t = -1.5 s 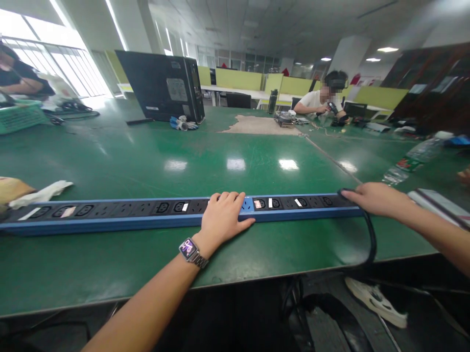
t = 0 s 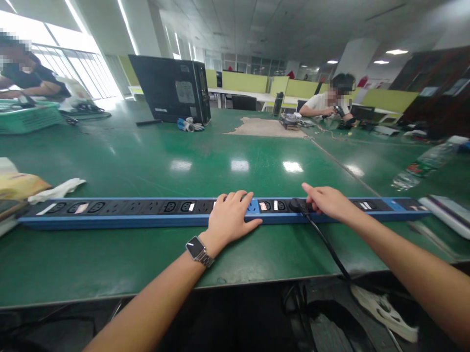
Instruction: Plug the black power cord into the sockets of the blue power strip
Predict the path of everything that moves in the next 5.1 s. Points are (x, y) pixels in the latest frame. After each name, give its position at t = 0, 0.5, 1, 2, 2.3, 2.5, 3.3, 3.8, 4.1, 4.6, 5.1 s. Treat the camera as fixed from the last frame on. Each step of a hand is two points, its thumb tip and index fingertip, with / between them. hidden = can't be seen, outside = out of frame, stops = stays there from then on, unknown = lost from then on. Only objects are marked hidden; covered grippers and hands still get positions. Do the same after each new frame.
black power cord with plug: (297, 205) (300, 203) (227, 141) (253, 209) (252, 205) (245, 181) (199, 202) (202, 206) (200, 207) (225, 190) (249, 202)
left hand: (261, 219)/(253, 194) (302, 211)/(299, 197) (241, 141)/(239, 130) (258, 213)/(263, 197) (258, 212)/(260, 200) (249, 179)/(249, 168) (208, 204)/(208, 191) (210, 220)/(208, 191) (203, 211)/(210, 198) (229, 193)/(228, 180) (253, 204)/(253, 196)
right hand: (302, 189)/(309, 205) (318, 193)/(317, 199) stops

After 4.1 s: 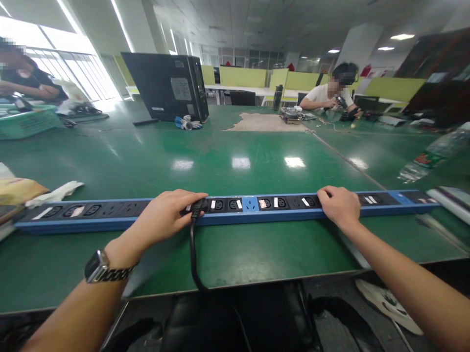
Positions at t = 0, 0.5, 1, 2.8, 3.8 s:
black power cord with plug: (198, 206) (223, 188) (248, 200) hidden (299, 206)
left hand: (200, 211)/(207, 197) (225, 191)/(225, 178) (251, 203)/(252, 194) (253, 222)/(241, 193) (253, 221)/(241, 192)

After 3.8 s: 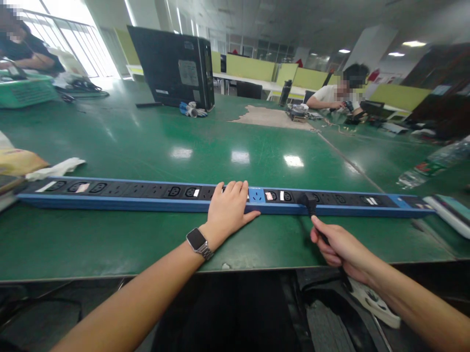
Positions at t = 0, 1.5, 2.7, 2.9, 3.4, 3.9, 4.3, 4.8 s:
black power cord with plug: (306, 200) (305, 196) (354, 197) (362, 197) (358, 198) (402, 118) (307, 193) (305, 194)
left hand: (259, 212)/(249, 183) (259, 212)/(250, 183) (271, 210)/(263, 186) stops
right hand: (313, 215)/(316, 237) (337, 187)/(335, 201) unknown

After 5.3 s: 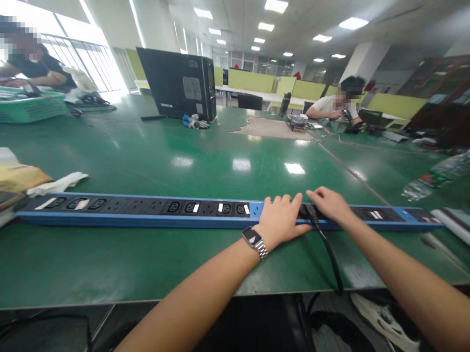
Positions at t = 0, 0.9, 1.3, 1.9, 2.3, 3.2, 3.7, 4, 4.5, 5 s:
black power cord with plug: (308, 210) (256, 207) (261, 210) (192, 193) (204, 203) (207, 209) (213, 137) (268, 194) (259, 206) (262, 210)
left hand: (308, 226)/(301, 197) (264, 212)/(262, 203) (262, 217)/(264, 204) (200, 196)/(199, 187) (210, 208)/(210, 196) (217, 227)/(207, 194) (218, 225)/(210, 194) (219, 226)/(213, 194) (248, 228)/(246, 194) (265, 215)/(267, 201)
right hand: (309, 188)/(314, 200) (309, 196)/(312, 205) (272, 197)/(272, 200) (267, 202)/(268, 205) (261, 200)/(259, 200) (233, 198)/(238, 200) (208, 148)/(205, 137) (261, 188)/(257, 193) (253, 207)/(256, 207) (301, 198)/(301, 194)

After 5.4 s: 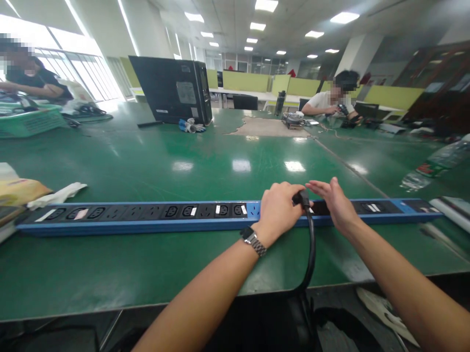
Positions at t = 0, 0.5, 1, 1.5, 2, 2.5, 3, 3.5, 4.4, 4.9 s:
black power cord with plug: (301, 198) (303, 205) (306, 205) (303, 204) (375, 176) (363, 205) (359, 189) (303, 198) (306, 207) (249, 161)
left hand: (307, 204)/(301, 193) (306, 211)/(301, 201) (275, 227)/(267, 198) (275, 226)/(267, 198) (277, 226)/(268, 197) (276, 225)/(268, 198) (243, 224)/(227, 197) (244, 225)/(228, 200) (308, 221)/(303, 201) (268, 168)/(262, 155)
right hand: (331, 177)/(307, 183) (301, 196)/(294, 198) (302, 203)/(298, 201) (296, 203)/(294, 203) (373, 173)/(381, 182) (352, 199)/(363, 204) (357, 182)/(368, 189) (298, 194)/(304, 197) (309, 190)/(308, 202) (320, 197)/(317, 201)

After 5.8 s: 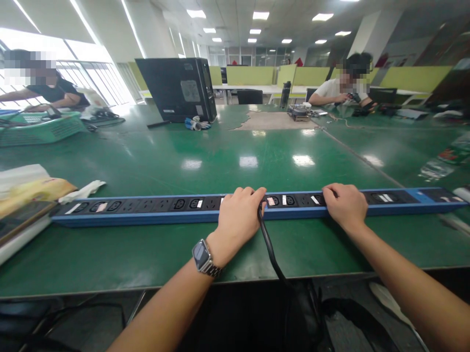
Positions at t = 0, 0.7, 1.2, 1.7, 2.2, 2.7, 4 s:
black power cord with plug: (261, 204) (265, 204) (255, 187) (205, 199) (207, 205) (254, 196) (255, 196)
left hand: (264, 201)/(266, 190) (267, 204)/(270, 191) (259, 187)/(258, 173) (211, 202)/(213, 188) (211, 206)/(217, 192) (255, 201)/(258, 191) (259, 199)/(260, 190)
right hand: (329, 188)/(324, 192) (328, 188)/(324, 191) (276, 193)/(275, 188) (266, 198)/(266, 191) (266, 198)/(266, 191) (272, 192)/(267, 191) (268, 195)/(266, 194)

